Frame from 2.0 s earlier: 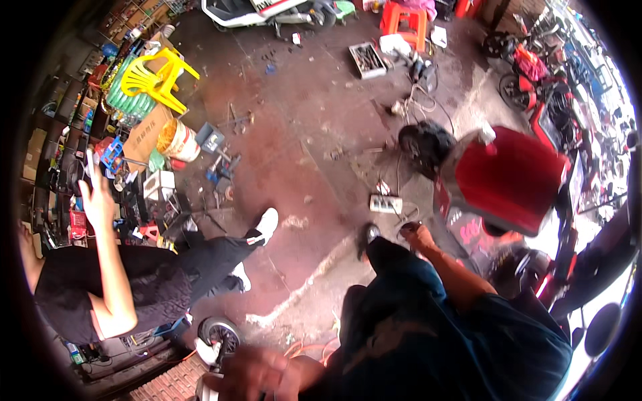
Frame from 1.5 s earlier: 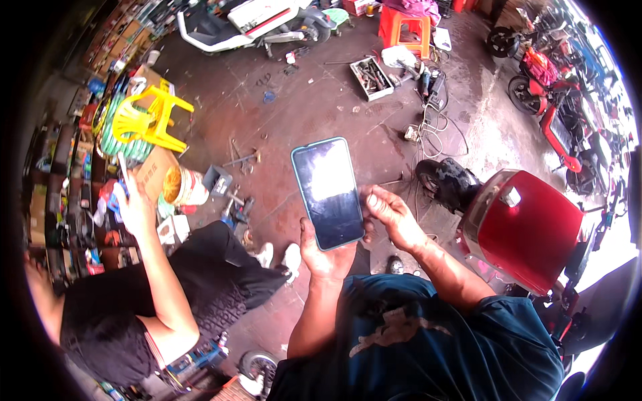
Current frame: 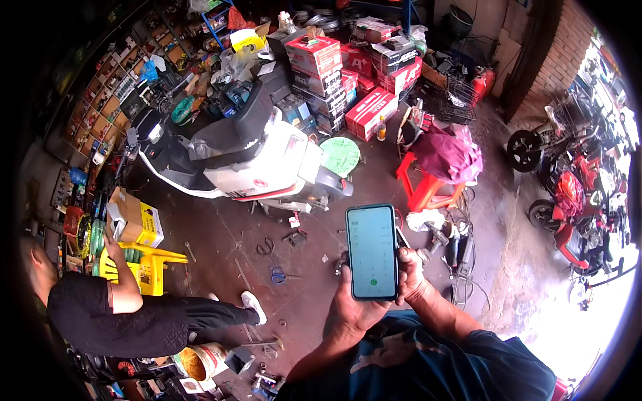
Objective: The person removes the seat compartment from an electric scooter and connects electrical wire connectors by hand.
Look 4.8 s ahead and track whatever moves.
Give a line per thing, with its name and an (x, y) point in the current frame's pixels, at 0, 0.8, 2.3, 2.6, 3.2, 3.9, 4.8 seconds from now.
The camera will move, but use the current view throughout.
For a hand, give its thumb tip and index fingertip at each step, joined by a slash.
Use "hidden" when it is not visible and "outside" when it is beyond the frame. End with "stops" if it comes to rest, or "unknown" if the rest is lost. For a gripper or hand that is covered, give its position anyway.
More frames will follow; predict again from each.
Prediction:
smartphone: (372, 252) (307, 62) hidden hidden hidden hidden hidden
left hand: (339, 266)/(386, 253) (288, 72)/(313, 71) (357, 280)/(364, 285) (360, 394)/(367, 388) outside unknown
right hand: (402, 248)/(365, 247) (319, 54)/(302, 63) (343, 153)/(345, 154) (312, 262)/(317, 261) outside outside unknown

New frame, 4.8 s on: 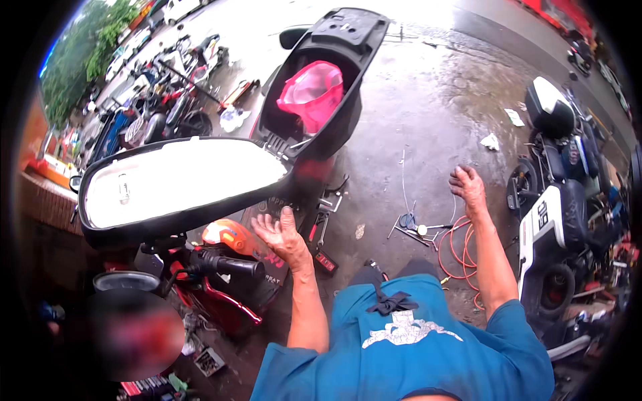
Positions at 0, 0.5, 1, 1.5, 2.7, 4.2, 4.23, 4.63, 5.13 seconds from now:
black scooter seat with storage compartment: (281, 150) (278, 82) (284, 73) (272, 66) (293, 76) (383, 238) (382, 241) (403, 256) (390, 219)
metal T-handle socket wrench: (299, 143) (299, 143) (319, 125) (306, 116) (254, 181) (410, 252) (408, 254) hidden hidden
left hand: (283, 209)/(253, 216) (213, 150)/(196, 173) (290, 93)/(284, 95) (302, 78)/(297, 82) (231, 127)/(216, 140) (406, 239)/(411, 251) (407, 243)/(413, 254) (437, 242)/(437, 248) (455, 200)/(452, 209)
right hand: (459, 165)/(460, 163) (388, 9)/(382, 15) (360, 20)/(356, 23) (361, 14)/(358, 16) (373, 19)/(369, 21) (396, 169)/(394, 172) (396, 174)/(394, 177) (398, 205)/(402, 209) (379, 168)/(384, 181)

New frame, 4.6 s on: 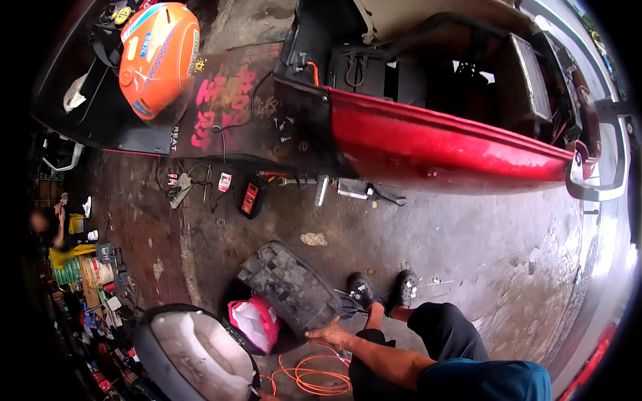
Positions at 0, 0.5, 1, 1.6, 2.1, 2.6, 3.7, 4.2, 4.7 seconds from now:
black scooter seat with storage compartment: (241, 321) (289, 305) (298, 289) stops
metal T-handle socket wrench: hidden hidden hidden (266, 304) (238, 15) outside outside outside outside
white connector with orange wire: hidden hidden (347, 125) (347, 125) (347, 125) (347, 125) (358, 96) (344, 94) (357, 78)
black wiring harness: hidden hidden (441, 131) (441, 131) (420, 110) (402, 134) stops
left hand: (244, 391)/(232, 392) outside outside outside (245, 38)/(250, 40) outside (306, 5)/(307, 6) (304, 6)/(306, 6) (310, 4)/(311, 4)
right hand: (307, 332)/(305, 332) (388, 292)/(361, 297) (381, 345)/(390, 311) (601, 103)/(573, 64) (493, 18)/(489, 9) (390, 39)/(398, 49) (371, 92)/(369, 98) (360, 87)/(357, 89) (374, 81)/(363, 74)

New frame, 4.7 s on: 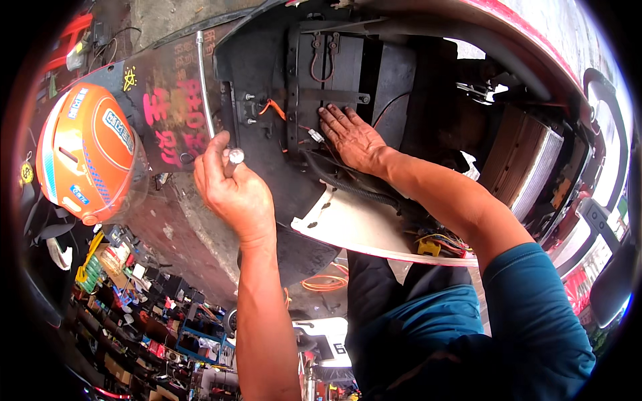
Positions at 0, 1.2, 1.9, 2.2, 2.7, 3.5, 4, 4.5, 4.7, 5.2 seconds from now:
metal T-handle socket wrench: (206, 98) (198, 102) (202, 99) (203, 98) (204, 95) (202, 101) (195, 109) (185, 100) (153, 107) (168, 108)
white connector with orange wire: (315, 135) (307, 136) (317, 128) (324, 111) (318, 111) (315, 115) (317, 123) (317, 114) (311, 112) (296, 126)
left hand: (227, 151)/(226, 135) (215, 157)/(214, 143) (227, 157)/(222, 135) (228, 155)/(225, 135) (224, 150)/(223, 134) (223, 153)/(221, 137) (208, 161)/(207, 145) (196, 163)/(192, 146) (161, 161)/(157, 147) (159, 168)/(159, 149)
right hand: (336, 141)/(322, 121) (320, 138)/(325, 132) (330, 134)/(325, 139) (338, 109)/(339, 116) (335, 113)/(327, 113) (330, 127)/(323, 125) (326, 123)/(326, 121) (314, 116)/(318, 114) (309, 115)/(310, 114) (300, 133)/(300, 133)

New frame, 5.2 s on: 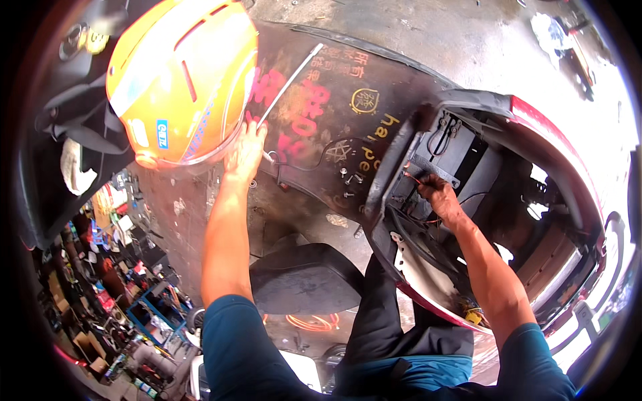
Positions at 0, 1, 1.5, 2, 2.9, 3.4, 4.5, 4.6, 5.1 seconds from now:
metal T-handle socket wrench: (284, 90) (299, 68) stops
white connector with orange wire: (419, 180) (416, 171) (421, 168) (435, 179) (446, 179) (449, 169) (447, 185) stops
black wiring harness: (426, 241) (426, 241) (426, 241) (426, 241) (426, 241) (426, 241) (442, 250) (443, 251) (445, 255)
left hand: (252, 144)/(262, 124) (366, 108)/(371, 126) (295, 96)/(306, 109) (318, 149)/(330, 157) (455, 169)/(445, 179) (459, 165)/(459, 169) (485, 257)/(486, 242) (486, 260)/(488, 246) (501, 258)/(504, 256)
right hand: (423, 188)/(420, 187) (416, 177)/(417, 175) (427, 171)/(425, 167) (450, 188)/(444, 183) (468, 193)/(462, 190) (467, 175)/(462, 175) (509, 255)/(501, 254) (531, 242)/(524, 237) (527, 342)/(532, 336)

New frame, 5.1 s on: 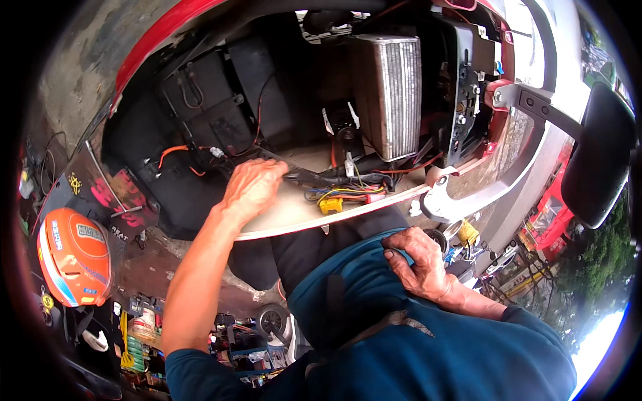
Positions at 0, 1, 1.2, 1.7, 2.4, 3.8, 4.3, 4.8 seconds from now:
black wiring harness: (296, 175) (299, 175) (276, 171) (273, 180) (276, 172) (311, 178) (317, 175) (352, 158)
left hand: (277, 179)/(280, 174) (302, 179)/(303, 163) (266, 174)/(263, 162) (229, 216)/(225, 214) (281, 213)/(273, 189) (313, 189)/(304, 190) (314, 184)/(308, 182) (357, 170)/(360, 147)
right hand: (392, 251)/(390, 242) (410, 208)/(411, 193) (407, 201)/(408, 187) (305, 194)/(302, 180) (296, 188)/(299, 180) (424, 237)/(424, 227) (418, 236)/(415, 222) (410, 205)/(403, 196)

